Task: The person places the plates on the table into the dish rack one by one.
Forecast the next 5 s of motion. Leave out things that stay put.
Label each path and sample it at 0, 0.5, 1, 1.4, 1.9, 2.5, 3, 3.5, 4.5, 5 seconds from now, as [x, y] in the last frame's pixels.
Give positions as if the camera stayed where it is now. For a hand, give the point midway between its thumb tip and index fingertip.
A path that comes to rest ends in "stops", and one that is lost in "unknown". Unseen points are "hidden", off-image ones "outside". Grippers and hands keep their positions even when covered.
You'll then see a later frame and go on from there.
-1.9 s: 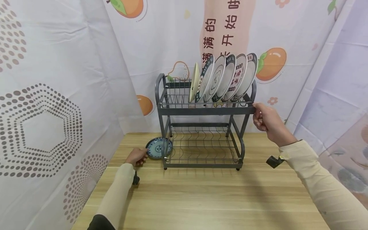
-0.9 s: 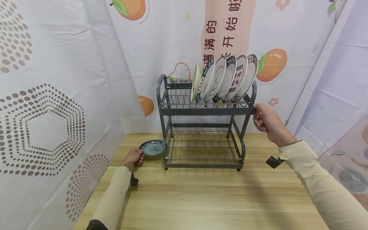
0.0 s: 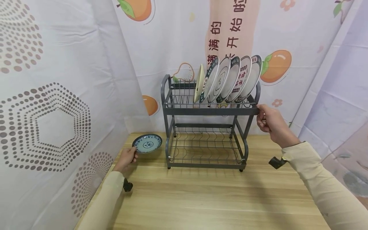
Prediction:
small blue floral plate: [147, 144] [146, 142] [147, 142] [147, 142] [149, 145] [154, 147] [162, 149] [170, 152] [182, 152] [187, 152]
left hand: [134, 152] [132, 151] [131, 152] [130, 153] [131, 155] [136, 157] [144, 157] [151, 159] [163, 158] [168, 158]
right hand: [260, 111] [260, 111] [260, 111] [260, 111] [260, 111] [260, 111] [261, 111] [260, 111] [247, 129] [221, 152]

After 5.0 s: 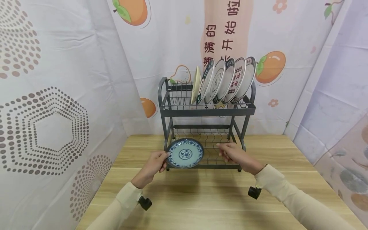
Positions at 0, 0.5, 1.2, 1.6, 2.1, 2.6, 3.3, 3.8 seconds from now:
small blue floral plate: [185, 153] [190, 155] [195, 151] [199, 151] [199, 150] [197, 146] [195, 129] [194, 110]
left hand: [166, 159] [170, 161] [174, 153] [157, 125] [160, 113] stops
right hand: [219, 152] [210, 160] [212, 157] [215, 156] [217, 154] [217, 148] [217, 130] [217, 112]

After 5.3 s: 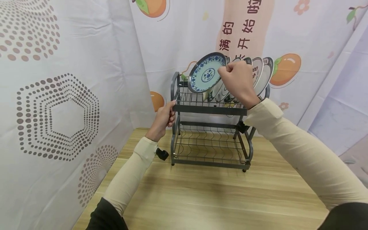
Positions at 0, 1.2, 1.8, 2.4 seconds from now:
small blue floral plate: [207, 73] [201, 77] [200, 81] [202, 82]
right hand: [228, 74] [207, 73] [202, 79] [203, 83]

